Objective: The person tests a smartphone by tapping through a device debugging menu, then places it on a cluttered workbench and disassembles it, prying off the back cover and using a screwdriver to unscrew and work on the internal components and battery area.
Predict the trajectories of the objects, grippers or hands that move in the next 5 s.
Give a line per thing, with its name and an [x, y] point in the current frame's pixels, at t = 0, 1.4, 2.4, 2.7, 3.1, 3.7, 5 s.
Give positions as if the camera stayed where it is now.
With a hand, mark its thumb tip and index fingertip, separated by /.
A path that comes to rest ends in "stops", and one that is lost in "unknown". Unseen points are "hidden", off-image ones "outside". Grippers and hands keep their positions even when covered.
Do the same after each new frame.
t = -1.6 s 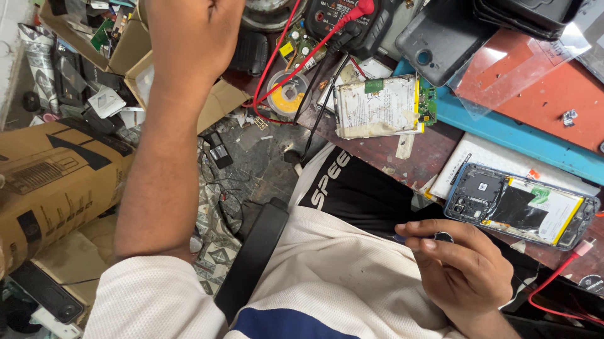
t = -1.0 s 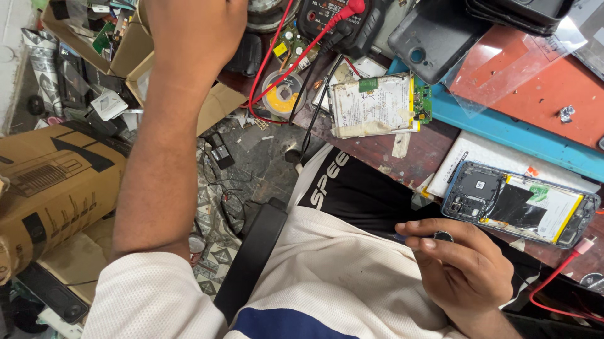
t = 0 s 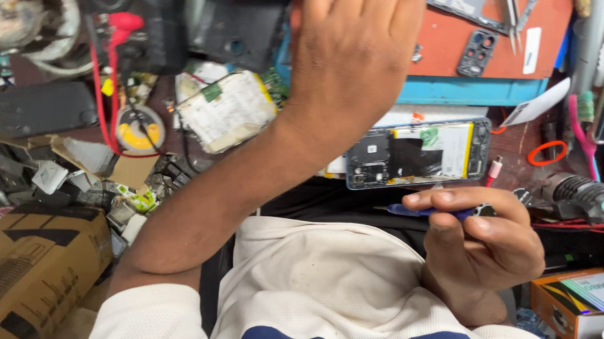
blue precision screwdriver: [436, 211] [530, 208] [484, 215] [453, 180] [459, 165] [450, 159] [431, 168]
left hand: [404, 20]/[407, 12] [387, 104]/[380, 93] [394, 174]/[378, 168] [381, 161]/[364, 153] [377, 161]/[379, 156] [367, 162]/[382, 156] [383, 148]/[370, 137]
right hand: [441, 215]/[478, 213] [571, 235]/[588, 204] [502, 215]/[527, 217] [460, 177]/[518, 195] [461, 160]/[504, 165] [449, 151]/[480, 158] [418, 166]/[442, 167]

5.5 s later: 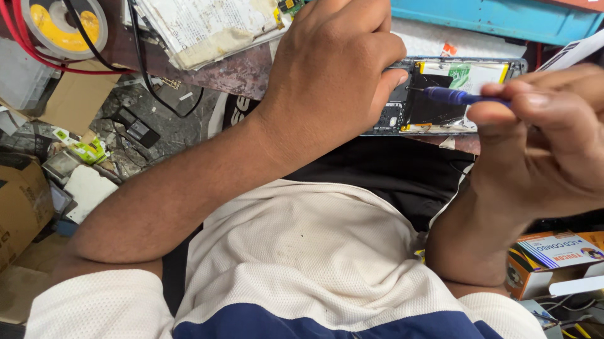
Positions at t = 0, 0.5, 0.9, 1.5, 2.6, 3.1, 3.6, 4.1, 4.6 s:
blue precision screwdriver: [481, 100] [473, 107] [478, 93] [468, 95] [500, 105] [596, 89] [574, 86] [562, 63] [567, 82]
left hand: [403, 82]/[391, 63] [402, 82]/[392, 64] [404, 80]/[393, 62] [401, 80]/[394, 63] [397, 84]/[390, 66] [400, 84]/[395, 68] [391, 68]/[395, 60] outside outside
right hand: [462, 102]/[511, 99] [461, 101]/[511, 97] [465, 93]/[502, 93] [464, 88]/[503, 90] [481, 97]/[552, 93] outside [591, 83]/outside [585, 68]/outside [589, 83]/outside

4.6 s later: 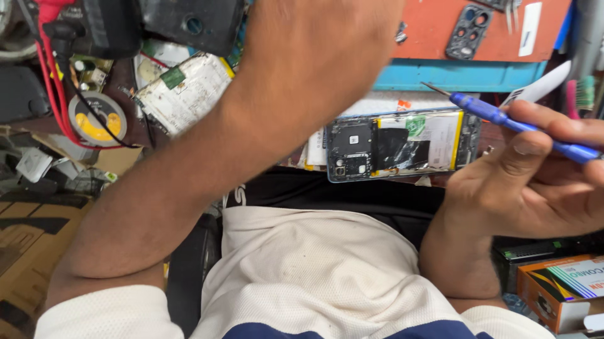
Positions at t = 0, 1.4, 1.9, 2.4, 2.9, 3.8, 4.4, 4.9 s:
blue precision screwdriver: [521, 127] [480, 188] [482, 190] [449, 187] [407, 179] [336, 163] [352, 160] [364, 172]
left hand: [371, 17]/[371, 21] [316, 152]/[316, 149] [318, 155]/[314, 154] [319, 163]/[319, 151] [315, 160]/[314, 152] [313, 153]/[307, 152] [331, 194]/[319, 124] [330, 198]/[321, 123]
right hand: [539, 129]/[588, 144] [497, 191]/[554, 219] [500, 199]/[565, 217] [457, 192]/[518, 213] [407, 185]/[458, 198] [339, 175]/[349, 174] [361, 151]/[383, 150] [367, 161]/[416, 172]

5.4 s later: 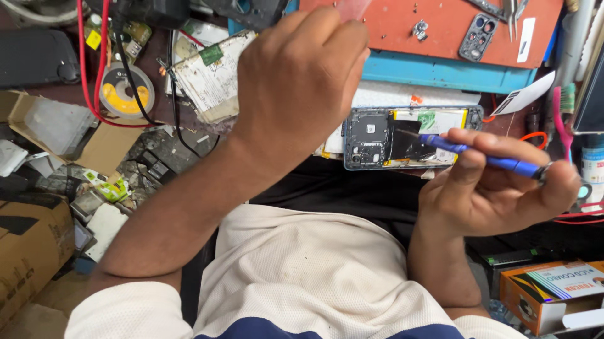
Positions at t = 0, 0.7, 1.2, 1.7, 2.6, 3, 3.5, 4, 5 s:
blue precision screwdriver: [477, 155] [480, 156] [511, 166] [482, 184] [450, 193] [425, 191] [414, 207] [413, 161] [390, 166]
left hand: [365, 54]/[351, 52] [402, 13]/[400, 22] [400, 54]/[383, 56] [346, 174]/[343, 165] [352, 178]/[342, 168] [353, 183]/[343, 170] [350, 182]/[344, 170] [334, 170]/[348, 143] [348, 184]/[342, 111]
right hand: [477, 149]/[573, 167] [481, 155]/[569, 168] [511, 159]/[594, 177] [480, 178]/[559, 195] [441, 191]/[524, 201] [413, 194]/[484, 200] [397, 211]/[437, 216] [399, 160]/[447, 160] [367, 163]/[381, 169]

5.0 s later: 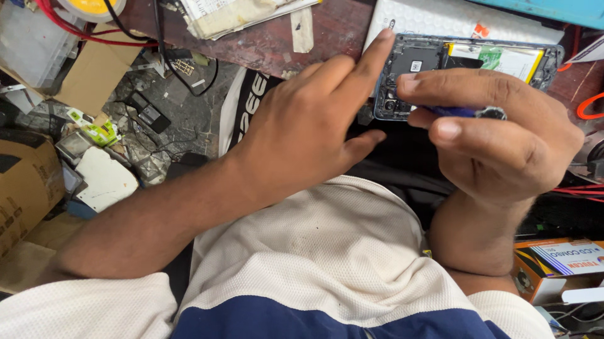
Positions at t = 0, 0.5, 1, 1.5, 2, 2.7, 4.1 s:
blue precision screwdriver: [451, 111] [429, 103] [408, 101] [514, 96] [598, 92] [583, 105] [574, 99]
left hand: [375, 137]/[386, 36] [388, 128]/[397, 17] [385, 132]/[399, 18] [383, 133]/[398, 21] outside outside [412, 29]/[407, 26]
right hand: [414, 108]/[443, 113] [418, 106]/[460, 101] [415, 111]/[432, 110] [441, 120]/[469, 124] outside outside outside

